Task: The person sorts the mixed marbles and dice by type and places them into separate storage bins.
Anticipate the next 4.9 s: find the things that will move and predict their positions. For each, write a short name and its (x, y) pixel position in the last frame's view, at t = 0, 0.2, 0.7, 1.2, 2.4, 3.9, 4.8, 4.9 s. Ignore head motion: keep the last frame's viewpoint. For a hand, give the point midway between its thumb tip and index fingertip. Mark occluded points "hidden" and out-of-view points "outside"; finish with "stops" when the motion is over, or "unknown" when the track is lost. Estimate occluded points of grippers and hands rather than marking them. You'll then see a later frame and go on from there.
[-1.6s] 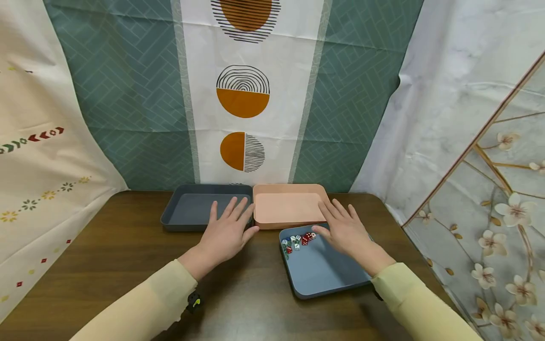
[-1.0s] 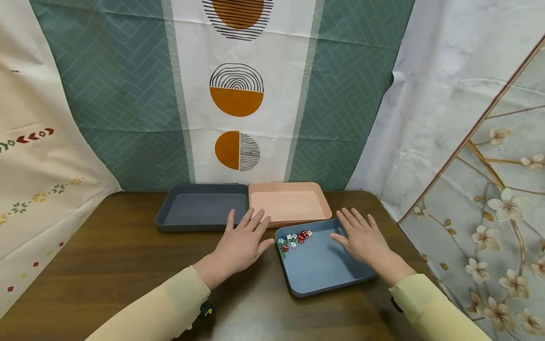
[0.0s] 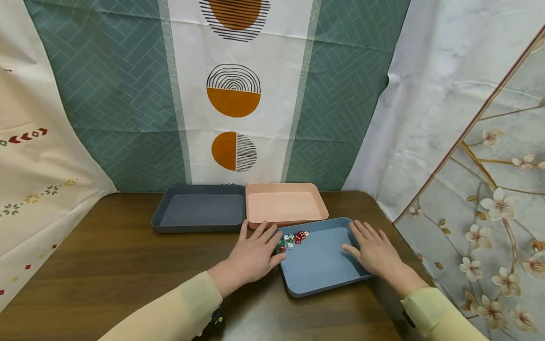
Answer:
light blue tray: (324, 257) (324, 257) (322, 258) (318, 259) (304, 261) (277, 265) (264, 264) (262, 264)
left hand: (281, 245) (279, 246) (277, 246) (274, 245) (259, 246) (230, 246) (217, 244) (216, 243)
right hand: (344, 236) (344, 237) (343, 239) (338, 241) (327, 246) (304, 254) (294, 253) (293, 253)

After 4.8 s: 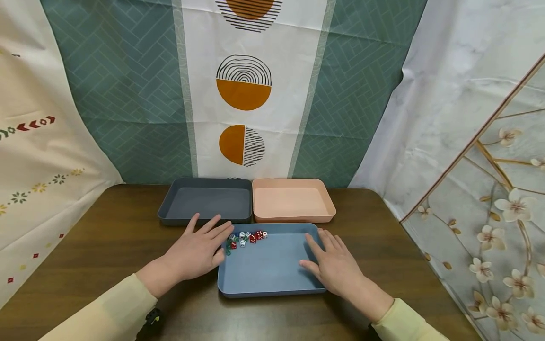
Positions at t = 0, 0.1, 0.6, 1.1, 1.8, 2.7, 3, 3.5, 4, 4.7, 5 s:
light blue tray: (272, 260) (270, 259) (266, 259) (261, 259) stops

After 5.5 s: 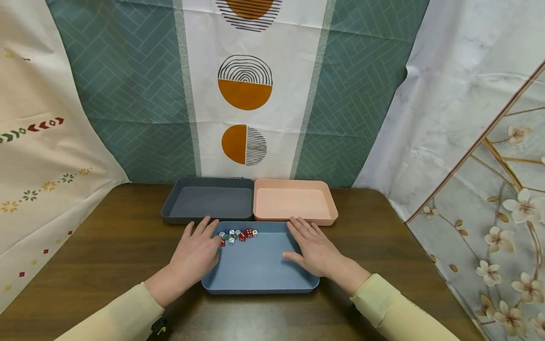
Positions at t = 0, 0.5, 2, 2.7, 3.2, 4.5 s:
green die: hidden (219, 247) (220, 227) (216, 201) (220, 191) hidden
left hand: (214, 250) (215, 250) (217, 230) (214, 206) (218, 195) (217, 190)

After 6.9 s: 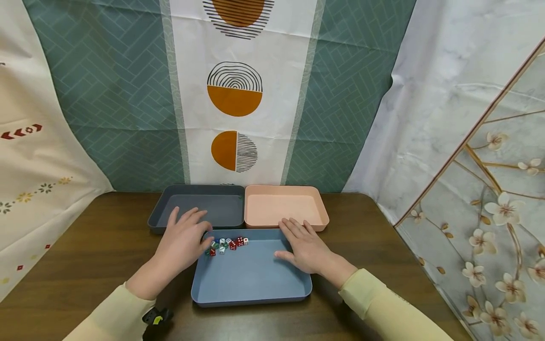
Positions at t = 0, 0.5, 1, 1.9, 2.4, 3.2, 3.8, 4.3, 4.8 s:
green die: hidden hidden hidden (208, 254) (208, 250) (209, 233) (210, 214) (213, 205) (221, 200)
left hand: (208, 239) (206, 255) (205, 257) (204, 257) (204, 253) (205, 238) (206, 220) (209, 209) (217, 205)

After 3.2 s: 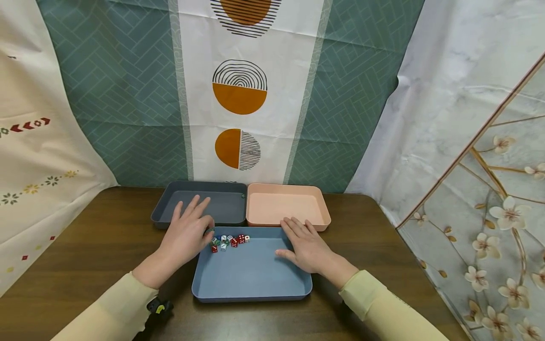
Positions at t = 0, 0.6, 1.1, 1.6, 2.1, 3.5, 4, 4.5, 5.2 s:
green die: (211, 230) (213, 211) (215, 202) (223, 198) hidden hidden (242, 199) stops
left hand: (207, 234) (209, 217) (212, 206) (219, 202) (223, 199) (227, 196) (225, 192) (224, 195) (217, 214)

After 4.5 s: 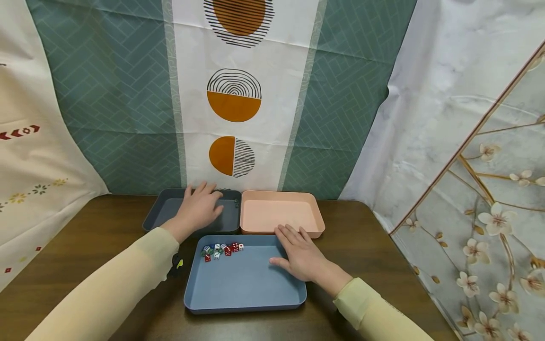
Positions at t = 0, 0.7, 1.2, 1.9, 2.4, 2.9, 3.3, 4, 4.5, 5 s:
green die: (205, 254) (205, 254) hidden hidden hidden hidden (205, 254) (205, 253) (205, 251) (203, 239)
left hand: (218, 202) (210, 222) (209, 238) (203, 256) (200, 259) (200, 258) (199, 258) (199, 258) (198, 253) (196, 244)

